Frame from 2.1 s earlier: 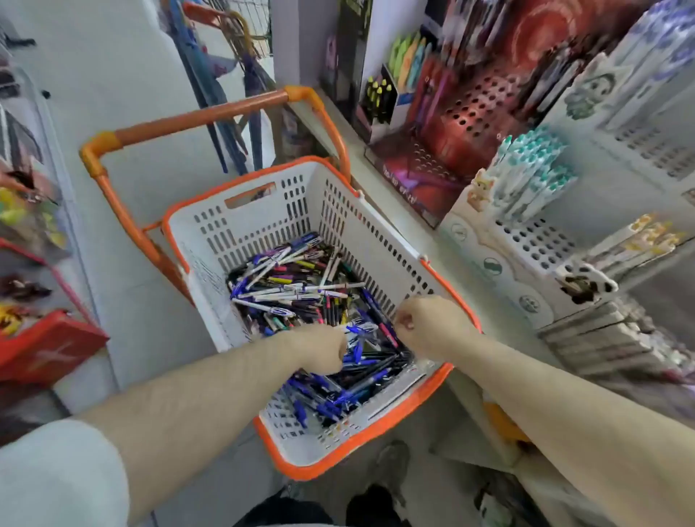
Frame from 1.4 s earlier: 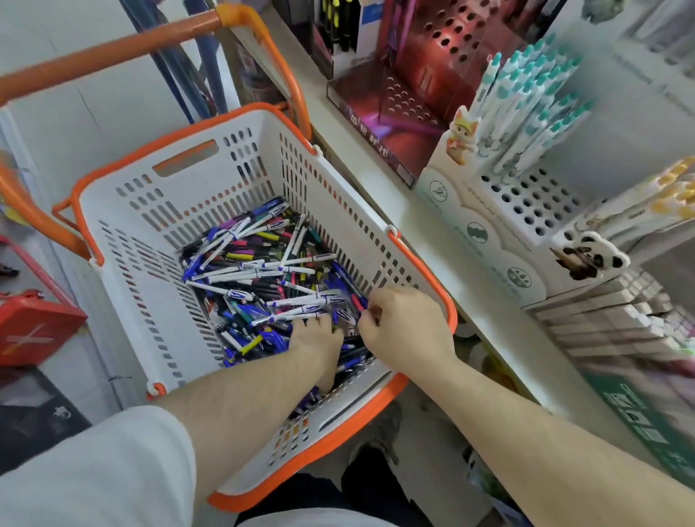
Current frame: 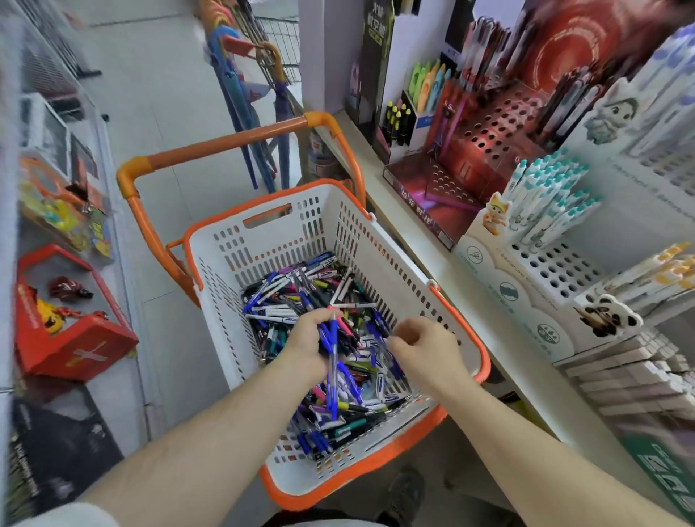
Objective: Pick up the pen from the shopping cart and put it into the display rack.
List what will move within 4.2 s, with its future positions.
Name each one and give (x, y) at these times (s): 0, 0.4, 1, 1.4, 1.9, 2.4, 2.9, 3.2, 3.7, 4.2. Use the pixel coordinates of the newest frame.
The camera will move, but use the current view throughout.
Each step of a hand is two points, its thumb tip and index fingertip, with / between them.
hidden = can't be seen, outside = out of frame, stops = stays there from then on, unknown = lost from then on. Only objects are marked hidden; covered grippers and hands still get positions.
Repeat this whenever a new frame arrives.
bunch of pens: (329, 346) (331, 329) (339, 300) (453, 283) (590, 290) (626, 281) (651, 300) (665, 305) (689, 301) (683, 264)
clear pen with blue grip: (332, 369) (341, 342) (433, 339) (616, 328) outside outside outside outside outside outside
pink and black pen: (340, 321) (344, 311) (352, 295) (464, 280) (598, 285) (634, 283) (661, 301) (673, 306) outside outside
left hand: (338, 316)/(347, 319) (335, 303)/(339, 312) (356, 288)/(359, 291) (472, 270)/(473, 273) (618, 274)/(618, 275) (676, 284)/(657, 275) outside/(690, 290) outside outside outside
right hand: (391, 335)/(388, 334) (329, 369)/(365, 350) (465, 320)/(463, 311) (669, 330)/(671, 321) outside outside outside outside outside outside

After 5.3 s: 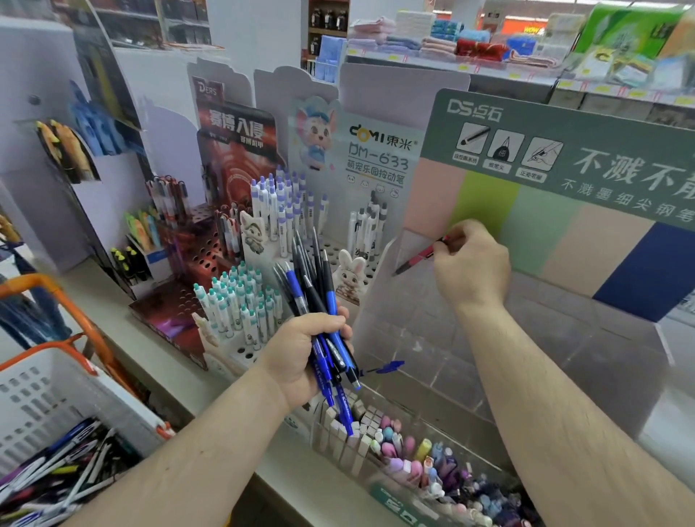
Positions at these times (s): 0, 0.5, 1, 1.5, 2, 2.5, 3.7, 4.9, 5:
bunch of pens: (320, 328) (332, 346) (319, 361) (290, 332) (297, 325) (314, 321) (346, 308) (346, 359) (338, 357)
blue and black pen: (336, 324) (348, 330) (375, 333) (360, 342) (386, 327) (413, 309) (501, 258) (464, 278) (464, 278)
slim black pen: hidden hidden hidden hidden hidden hidden hidden (421, 285) (436, 272)
left hand: (348, 324)/(350, 313) (356, 358)/(366, 329) (351, 362)/(363, 358) (322, 324)/(317, 315) (326, 316)/(318, 302) (345, 318)/(335, 301) (381, 309)/(374, 289) (379, 374)/(393, 356) (376, 368)/(373, 345)
right hand: (442, 240)/(446, 234) (393, 279)/(397, 284) (378, 312)/(369, 334) (374, 354)/(349, 334) (396, 345)/(398, 319) (461, 310)/(469, 293) (541, 257)/(547, 251) (406, 291)/(392, 309) (422, 281)/(406, 297)

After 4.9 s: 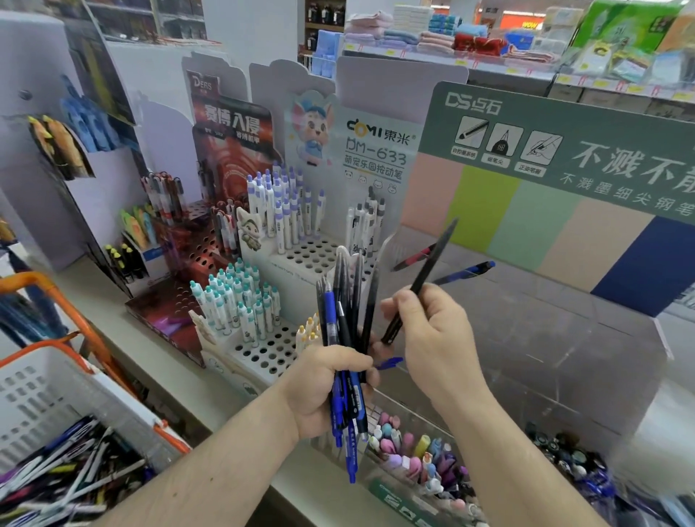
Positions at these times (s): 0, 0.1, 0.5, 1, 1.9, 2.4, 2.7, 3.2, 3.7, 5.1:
bunch of pens: (344, 356) (336, 354) (290, 317) (302, 328) (295, 330) (309, 340) (323, 352) (326, 364) (289, 344) (278, 338)
slim black pen: (420, 280) (438, 267) (385, 326) (398, 314) (422, 298) (398, 313) (395, 319) stops
slim black pen: hidden hidden hidden hidden (300, 277) (316, 288) (339, 298) (375, 323) (356, 324) (422, 301)
left hand: (377, 371)/(391, 353) (374, 365)/(372, 342) (318, 300)/(319, 298) (331, 322)/(330, 304) (320, 325)/(324, 304) (336, 338)/(337, 316) (350, 352)/(355, 329) (358, 365)/(367, 349) (320, 329)/(309, 317) (304, 336)/(304, 314)
right hand: (404, 287)/(390, 305) (421, 277)/(404, 294) (405, 333)/(405, 334) (437, 302)/(445, 291) (452, 293)/(453, 281) (406, 304)/(402, 300) (406, 309)/(422, 290) (361, 325)/(352, 339) (376, 338)/(352, 328) (483, 312)/(493, 307)

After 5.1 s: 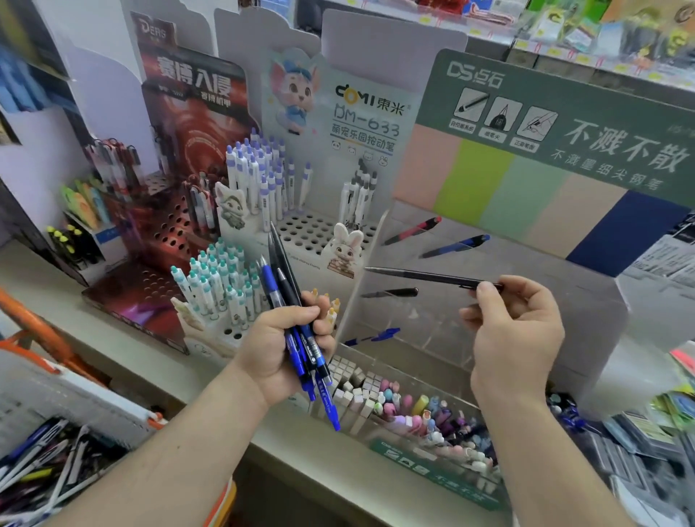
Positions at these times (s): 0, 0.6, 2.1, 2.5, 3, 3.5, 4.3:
bunch of pens: (296, 324) (288, 343) (309, 383) (296, 381) (299, 361) (316, 348) (317, 337)
slim black pen: (432, 277) (390, 288) (387, 296) stops
blue and black pen: hidden hidden (336, 349) (354, 375) (361, 397) (404, 401) (410, 320)
left hand: (328, 321)/(316, 297) (320, 346)/(311, 325) (343, 382)/(357, 375) (327, 370)/(317, 358) (332, 345)/(339, 348) (346, 344)/(351, 344) (348, 336)/(357, 325)
right hand: (486, 284)/(498, 280) (405, 276)/(407, 266) (331, 351)/(327, 365) (371, 335)/(357, 346) (349, 366)/(331, 364) (386, 373)/(381, 379) (452, 310)/(461, 302)

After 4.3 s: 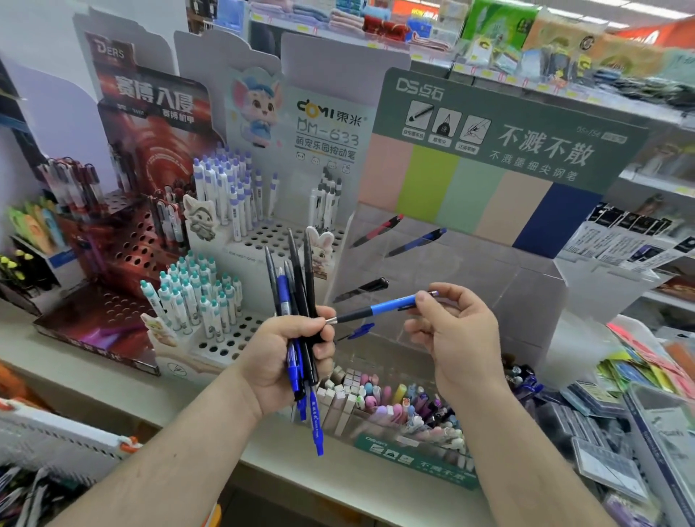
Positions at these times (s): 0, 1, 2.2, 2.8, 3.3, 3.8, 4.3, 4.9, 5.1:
bunch of pens: (296, 331) (289, 335) (273, 356) (269, 361) (275, 361) (277, 358) (279, 363) (291, 378) (286, 380)
blue and black pen: (382, 308) (415, 239) stops
slim black pen: hidden (303, 279) (324, 332) (344, 344) (400, 282) (361, 278) (355, 286) stops
slim black pen: hidden hidden hidden hidden hidden hidden (291, 310) (335, 323) (352, 323)
left hand: (326, 327)/(334, 316) (322, 334)/(326, 320) (303, 329)/(312, 332) (297, 330)/(299, 326) (300, 343)/(306, 334) (305, 344)/(309, 335) (308, 357)/(317, 347) (324, 368)/(333, 357) (315, 360)/(319, 354)
right hand: (419, 296)/(426, 288) (427, 228)/(432, 218) (344, 340)/(325, 350) (384, 348)/(370, 333) (445, 272)/(446, 257) (374, 264)/(373, 251) (364, 283)/(366, 263) (326, 334)/(314, 349) (349, 319)/(332, 329)

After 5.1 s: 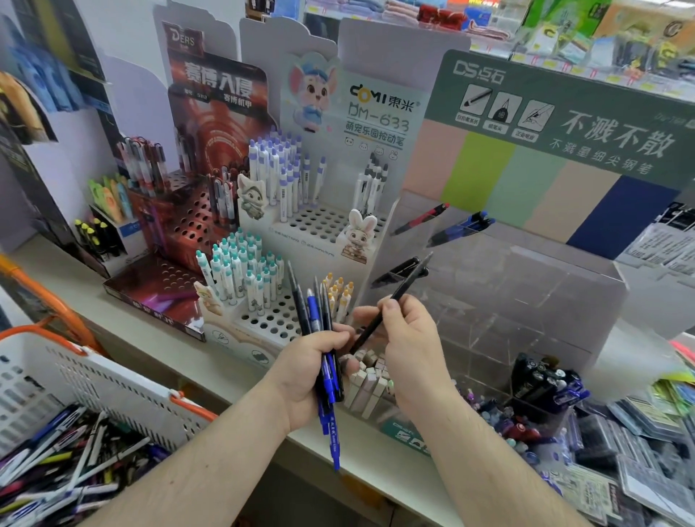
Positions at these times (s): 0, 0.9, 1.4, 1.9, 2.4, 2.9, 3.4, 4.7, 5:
bunch of pens: (323, 352) (297, 336) (303, 335) (300, 333) (303, 341) (323, 356) (304, 357) (298, 349) (298, 345)
slim black pen: (391, 303) (356, 312) (407, 289) (409, 252) (417, 255) stops
slim black pen: hidden hidden hidden hidden hidden (343, 316) (374, 315) (422, 288) (437, 244)
left hand: (351, 337)/(356, 331) (311, 292)/(327, 285) (331, 316)/(343, 310) (329, 321)/(342, 315) (335, 334)/(349, 328) (358, 355)/(362, 359) (331, 332)/(344, 336) (323, 313)/(340, 310) (328, 315)/(342, 312)
right hand: (387, 300)/(371, 309) (400, 320)/(393, 322) (449, 284)/(459, 273) (431, 244)/(437, 228) (405, 265)/(410, 248) (343, 330)/(336, 340) (376, 313)/(361, 306) (462, 285)/(477, 276) (463, 237)/(468, 229)

